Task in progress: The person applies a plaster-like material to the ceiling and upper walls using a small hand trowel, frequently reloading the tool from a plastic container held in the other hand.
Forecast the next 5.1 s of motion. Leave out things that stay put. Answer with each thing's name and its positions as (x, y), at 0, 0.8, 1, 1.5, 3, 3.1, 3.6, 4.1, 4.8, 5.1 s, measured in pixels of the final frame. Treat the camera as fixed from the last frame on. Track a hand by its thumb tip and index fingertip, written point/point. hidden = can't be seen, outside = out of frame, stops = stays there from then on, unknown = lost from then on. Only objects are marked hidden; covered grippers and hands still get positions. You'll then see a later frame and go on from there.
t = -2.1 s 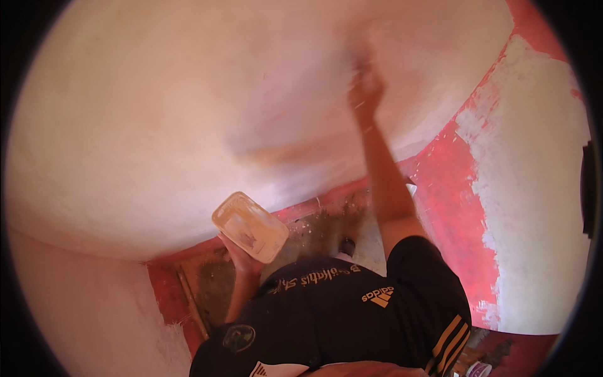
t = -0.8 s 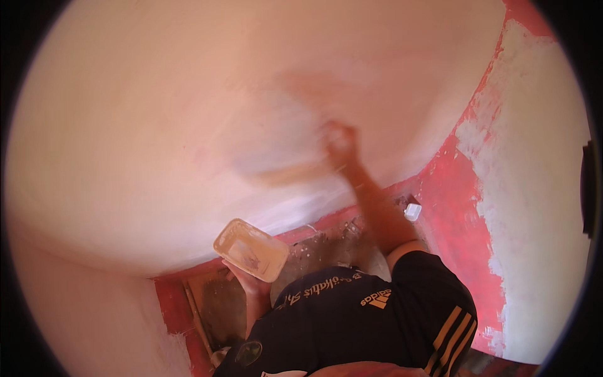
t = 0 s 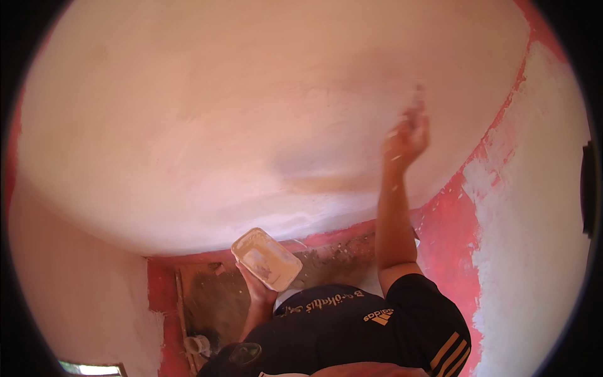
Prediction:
rectangular plastic plaster container: (267, 259) (260, 253) (221, 251) (203, 238) (239, 249) (241, 249) (272, 247) (290, 249) (283, 242) (256, 244)
red plaster scraper: (416, 102) (300, 123) (236, 169) (223, 220) (247, 247) (251, 244) (277, 240) (302, 232) (316, 202) (293, 175)
left hand: (235, 262)/(256, 243) (226, 259)/(246, 237) (189, 258)/(211, 235) (174, 240)/(200, 218) (209, 242)/(239, 229) (210, 242)/(240, 229) (244, 235)/(271, 224) (267, 235)/(290, 225) (251, 235)/(281, 225) (227, 235)/(257, 226)
right hand: (394, 118)/(407, 100) (304, 139)/(300, 118) (249, 185)/(248, 176) (233, 232)/(237, 215) (245, 255)/(248, 239) (250, 253)/(253, 237) (280, 248)/(278, 236) (316, 235)/(309, 226) (330, 199)/(327, 190) (314, 174)/(315, 169)

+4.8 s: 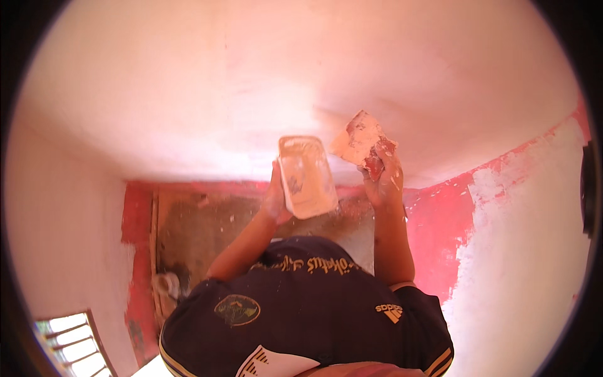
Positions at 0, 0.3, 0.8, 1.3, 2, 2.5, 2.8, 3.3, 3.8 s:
rectangular plastic plaster container: (307, 176) (277, 171) (231, 172) (222, 170) (215, 167) (208, 170) (214, 168) stops
red plaster scraper: (364, 143) (363, 108) hidden (343, 35) (446, 4) (416, 5) (258, 57) (246, 72) (257, 63)
left hand: (274, 160)/(308, 157) (245, 154)/(281, 152) (206, 159)/(235, 155) (199, 159)/(225, 154) (190, 159)/(216, 152) stops
right hand: (381, 145)/(377, 135) (389, 115)/(388, 110) unknown

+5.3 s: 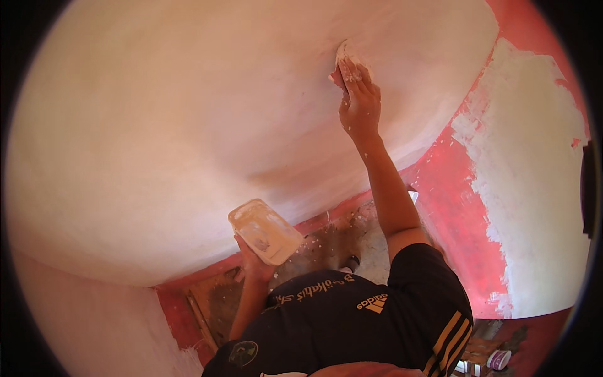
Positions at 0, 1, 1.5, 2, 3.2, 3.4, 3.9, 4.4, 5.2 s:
red plaster scraper: (347, 66) (333, 70) (333, 68) (338, 54) (357, 93) (295, 99) (278, 115) (289, 112) (267, 111)
right hand: (350, 90)/(344, 63) (340, 82)/(327, 67) (344, 77)/(334, 64) (345, 60)/(339, 45) (341, 89)/(332, 74) (304, 105)/(289, 101) (300, 122)/(289, 114) (304, 125)/(294, 115) (302, 92)/(300, 77)

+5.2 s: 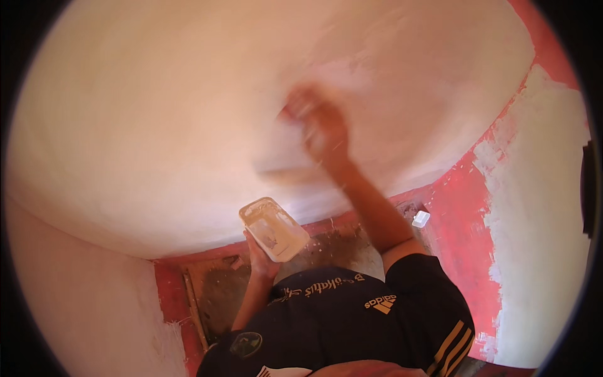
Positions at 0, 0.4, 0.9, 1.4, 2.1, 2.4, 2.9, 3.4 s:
red plaster scraper: (299, 102) (424, 36) (435, 3) outside (311, 6) (387, 29) (419, 83) (437, 103)
right hand: (336, 89)/(336, 74) (417, 34)/(423, 24) (425, 13)/(427, 1) outside (332, 20)/outside (389, 57)/(381, 42) (421, 94)/(408, 77) (435, 109)/(430, 90)

